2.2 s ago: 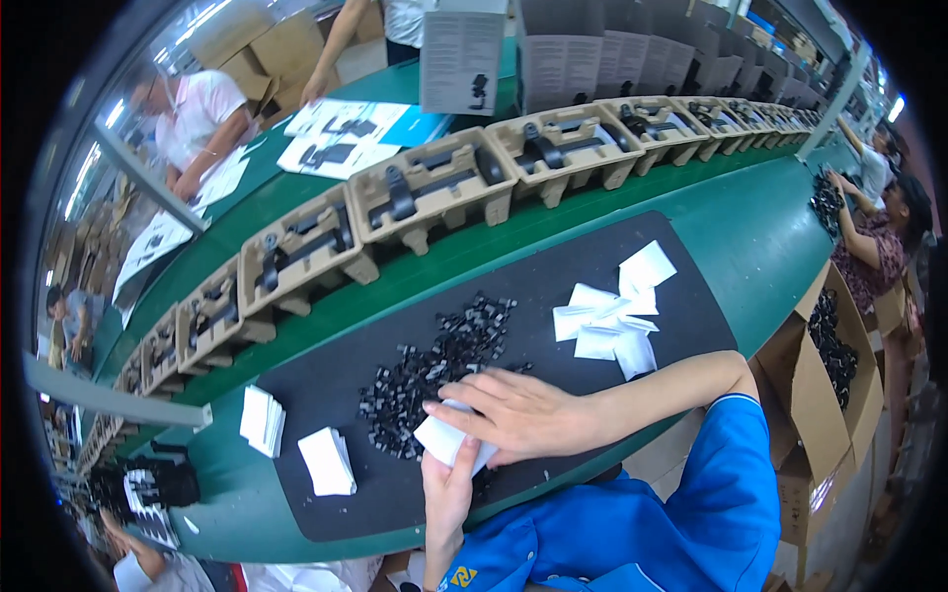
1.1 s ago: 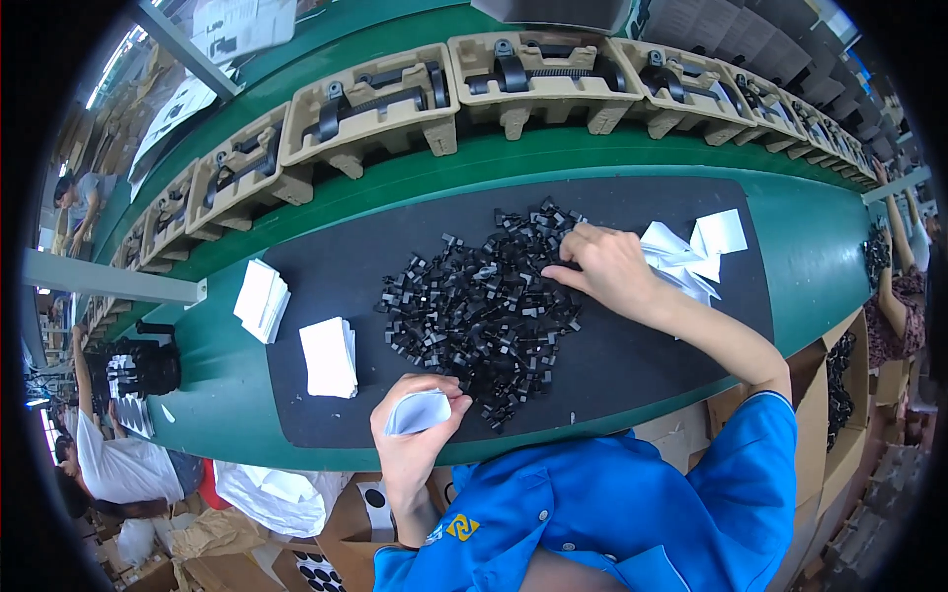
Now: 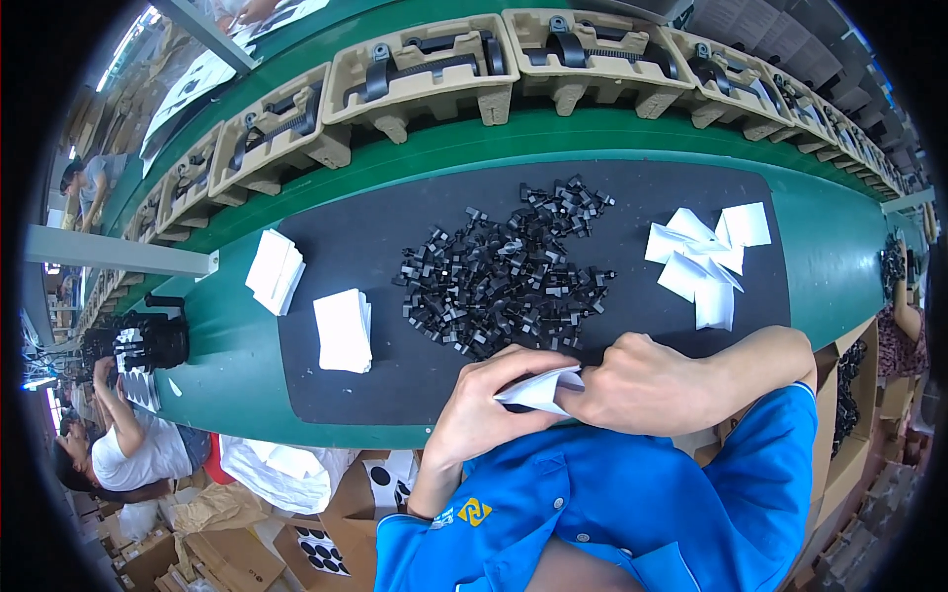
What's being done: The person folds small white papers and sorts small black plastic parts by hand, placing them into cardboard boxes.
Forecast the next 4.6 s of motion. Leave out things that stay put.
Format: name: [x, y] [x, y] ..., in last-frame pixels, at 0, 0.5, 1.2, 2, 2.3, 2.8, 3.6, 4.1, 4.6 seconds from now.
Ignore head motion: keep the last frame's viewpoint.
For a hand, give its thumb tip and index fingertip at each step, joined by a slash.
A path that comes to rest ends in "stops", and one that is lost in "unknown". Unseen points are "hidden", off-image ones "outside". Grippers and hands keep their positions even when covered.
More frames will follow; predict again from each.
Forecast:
small white paper pouch: [542, 392] [545, 390] [553, 380] [671, 88] [675, 43] [676, 48] [680, 64] stops
small white paper pouch: hidden hidden hidden hidden hidden hidden [434, 385] [352, 398] [370, 404]
thin bunch of white paper pouches: [524, 388] [474, 396] [475, 357] [371, 339] [366, 346] [390, 348] [430, 380] [348, 392] [366, 396]
small black plastic clip: [558, 346] [545, 386] hidden hidden hidden hidden hidden hidden hidden
left hand: [550, 414]/[560, 361] [540, 412]/[463, 317] [525, 376]/[472, 301] [355, 324]/[365, 298] [339, 329]/[347, 305] [387, 341]/[391, 314] [468, 397]/[465, 366] [406, 395]/[385, 376] [420, 406]/[401, 382]
right hand: [587, 398]/[569, 382] [564, 400]/[539, 364] [585, 374]/[556, 349] [659, 128]/[666, 129] [674, 53]/[675, 53] [576, 159]/[568, 109] [476, 401]/[461, 383] [573, 229]/[566, 213] [555, 246]/[548, 229]

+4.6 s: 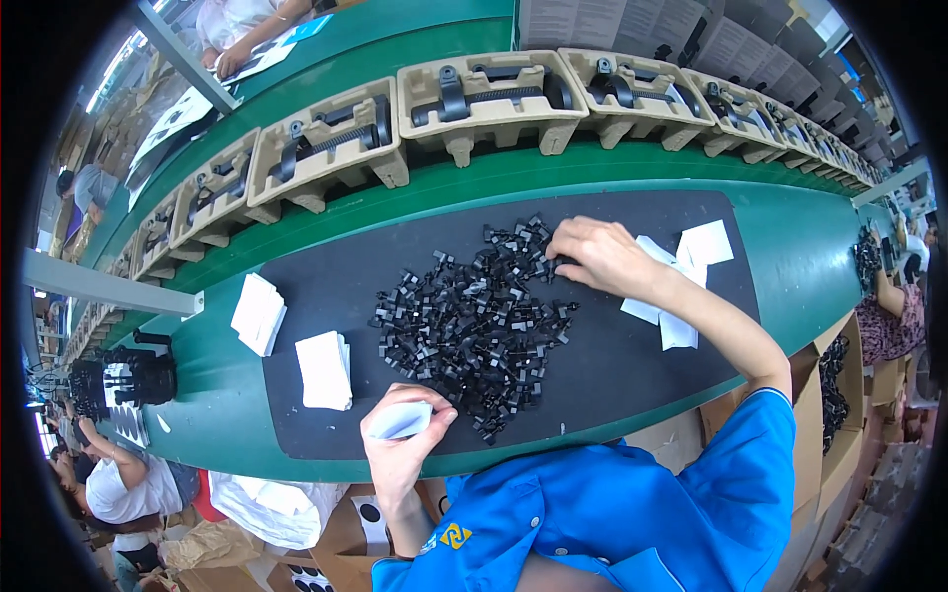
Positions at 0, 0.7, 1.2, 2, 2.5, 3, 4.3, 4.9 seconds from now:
small white paper pouch: [400, 422] [469, 410] [484, 427] [469, 444] [466, 455] [446, 469] [588, 102] hidden
thin bunch of white paper pouches: [396, 414] [475, 402] [484, 407] [422, 412] [430, 406] [418, 430] [333, 452] [343, 457]
small black plastic clip: [551, 263] [503, 398] hidden hidden hidden hidden hidden hidden
left hand: [448, 422]/[431, 399] [512, 426]/[506, 391] [513, 437]/[494, 360] [454, 422]/[395, 355] [445, 423]/[410, 356] [458, 444]/[408, 376] [304, 449]/[309, 416] [314, 457]/[319, 423]
right hand: [562, 270]/[556, 255] [547, 392]/[520, 382] [552, 424]/[520, 413] [532, 410]/[500, 402] [523, 416]/[486, 421] [501, 442]/[492, 422] [601, 107]/[601, 103] [537, 126]/[568, 130]

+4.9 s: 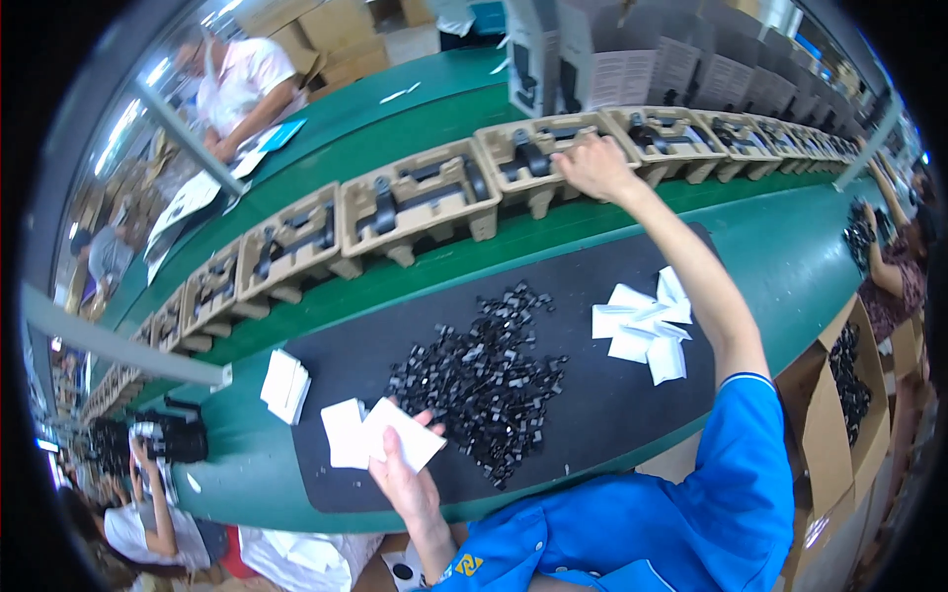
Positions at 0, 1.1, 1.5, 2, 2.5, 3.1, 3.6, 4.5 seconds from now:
small white paper pouch: hidden [457, 465] [412, 466] [447, 468] [472, 482] [449, 495] [455, 489] [488, 302]
thin bunch of white paper pouches: [403, 435] [473, 461] [416, 463] [455, 462] [486, 473] [434, 501] [435, 472] [382, 487]
small black plastic clip: hidden hidden [524, 337] [503, 395] hidden hidden hidden hidden
left hand: [376, 430]/[380, 406] [506, 465]/[499, 437] [468, 460]/[449, 446] [491, 471]/[481, 452] [512, 492]/[506, 442] [489, 501]/[398, 442] [466, 483]/[416, 427] [369, 484]/[374, 454]
right hand: [551, 161]/[574, 165] [502, 466]/[483, 458] [530, 351]/[524, 339] [527, 405]/[509, 392] [538, 479]/[503, 471] [505, 490]/[471, 472] [518, 471]/[479, 471] [532, 288]/[544, 281]

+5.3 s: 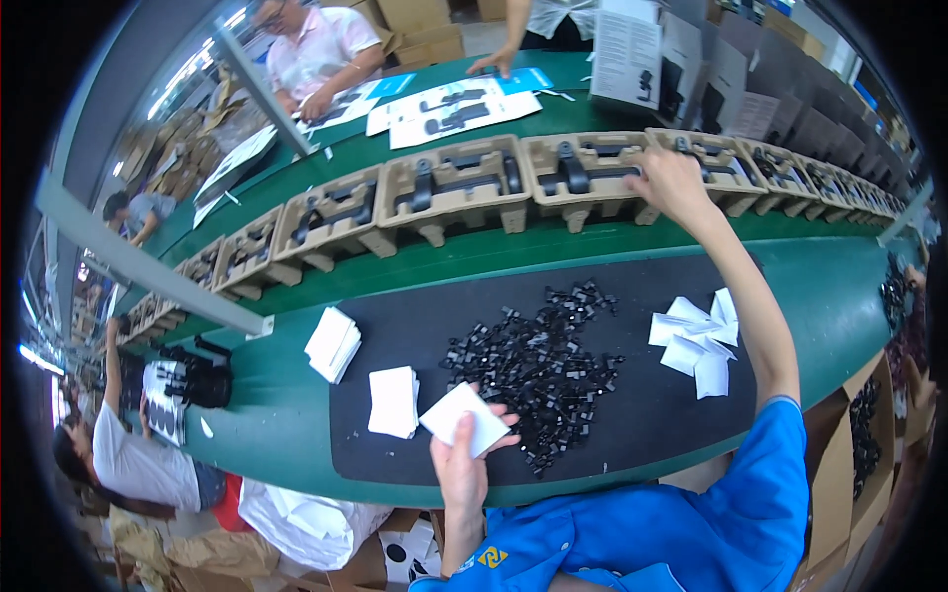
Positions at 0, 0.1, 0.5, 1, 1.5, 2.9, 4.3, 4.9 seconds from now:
small white paper pouch: hidden hidden [515, 449] [539, 478] [485, 465] [572, 471] [603, 485] [603, 354]
thin bunch of white paper pouches: [465, 420] [486, 419] [515, 439] [531, 468] [479, 464] [551, 469] [551, 472] [464, 463]
left hand: [460, 414]/[470, 389] [495, 418]/[501, 391] [538, 446]/[546, 419] [556, 479]/[562, 448] [521, 470]/[509, 455] [570, 495]/[569, 432] [585, 482]/[535, 419] [447, 458]/[448, 428]
right hand: [626, 193]/[632, 178] [586, 300]/[573, 256] [548, 465]/[526, 434] [570, 482]/[546, 480] [596, 388]/[577, 376] [592, 481]/[574, 471] [618, 481]/[611, 462] [621, 337]/[626, 330]

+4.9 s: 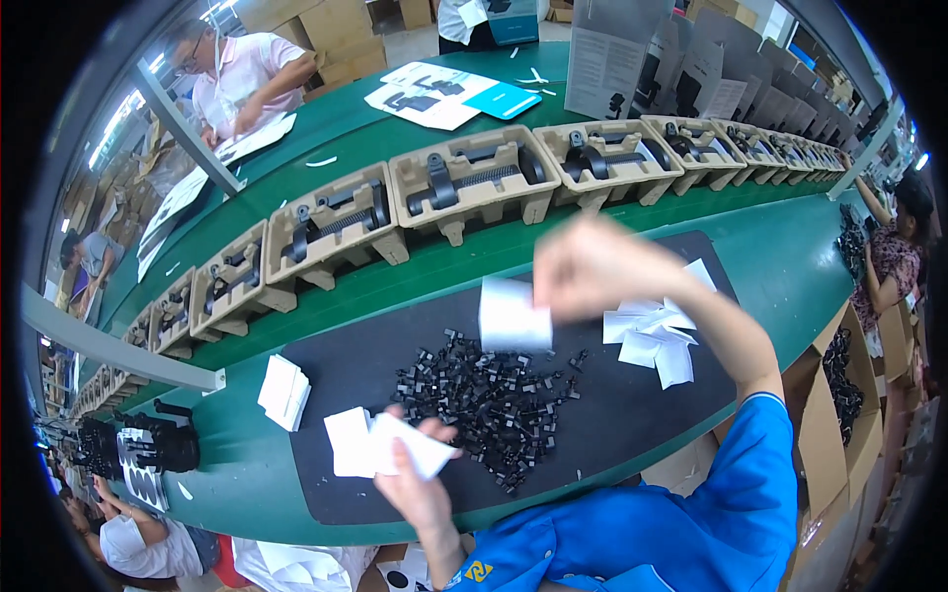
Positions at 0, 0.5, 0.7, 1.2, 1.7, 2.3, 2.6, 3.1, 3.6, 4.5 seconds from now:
small white paper pouch: [515, 315] hidden hidden hidden [532, 186] stops
thin bunch of white paper pouches: [410, 447] [382, 464] [382, 470] [438, 467] [459, 465] [436, 482] [439, 485] [472, 472] [480, 482] [456, 489]
small black plastic clip: hidden hidden hidden hidden hidden [554, 313] [554, 313] [495, 478] hidden hidden
left hand: [392, 442]/[392, 415] [360, 451]/[360, 426] [362, 455]/[359, 429] [434, 451]/[428, 423] [484, 453]/[485, 419] [484, 473]/[468, 463] [484, 477]/[469, 465] [517, 476]/[512, 451] [526, 495]/[517, 428] [455, 483]/[483, 462]
right hand: [541, 302]/[548, 296] [531, 155]/[530, 151] [526, 157]/[525, 156] [462, 462]/[413, 430] [511, 452]/[473, 462] [565, 323]/[548, 314] [565, 329]/[556, 313] [532, 475]/[505, 464] [551, 478]/[517, 469] [525, 471]/[490, 469]

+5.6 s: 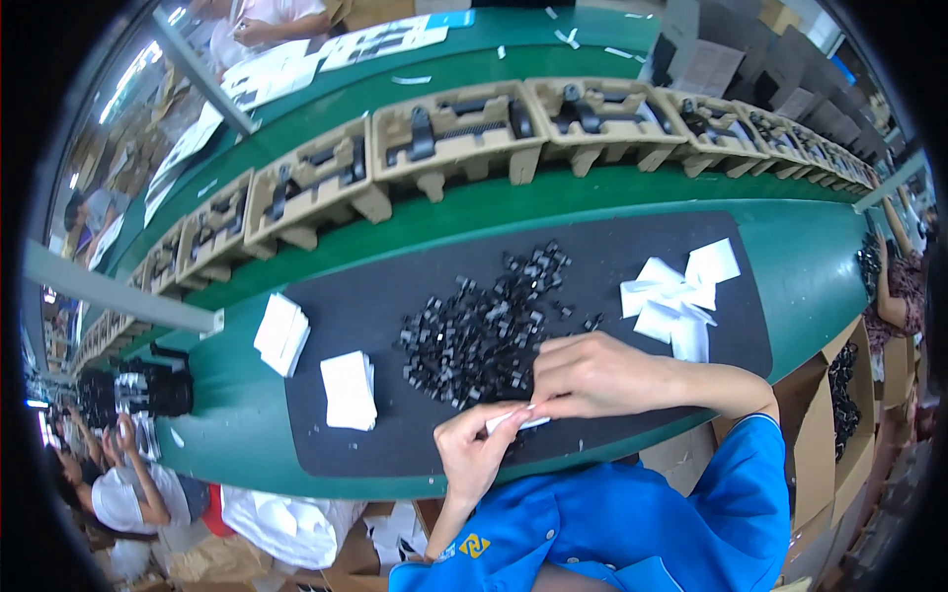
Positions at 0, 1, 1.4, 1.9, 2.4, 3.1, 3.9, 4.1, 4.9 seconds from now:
thin bunch of white paper pouches: [515, 420] [517, 116] [511, 133] stops
bunch of white paper pouches: [348, 391] [348, 391] [344, 390] [343, 398] [314, 422] [439, 420] [477, 420] [485, 415] [423, 462]
left hand: [515, 415]/[513, 408] [362, 431]/[272, 409] [356, 418]/[275, 390] [350, 430]/[271, 408] [331, 448]/[248, 427] [397, 465]/[417, 385] [491, 448]/[492, 408] [495, 454]/[494, 409] [489, 484]/[463, 442]
right hand: [536, 422]/[544, 405] [528, 126]/[539, 111] [532, 220]/[539, 209] [562, 263]/[567, 253] [546, 281]/[546, 268] [468, 468]/[440, 458] [503, 462]/[469, 417] [509, 473]/[489, 450] [573, 370]/[589, 350]

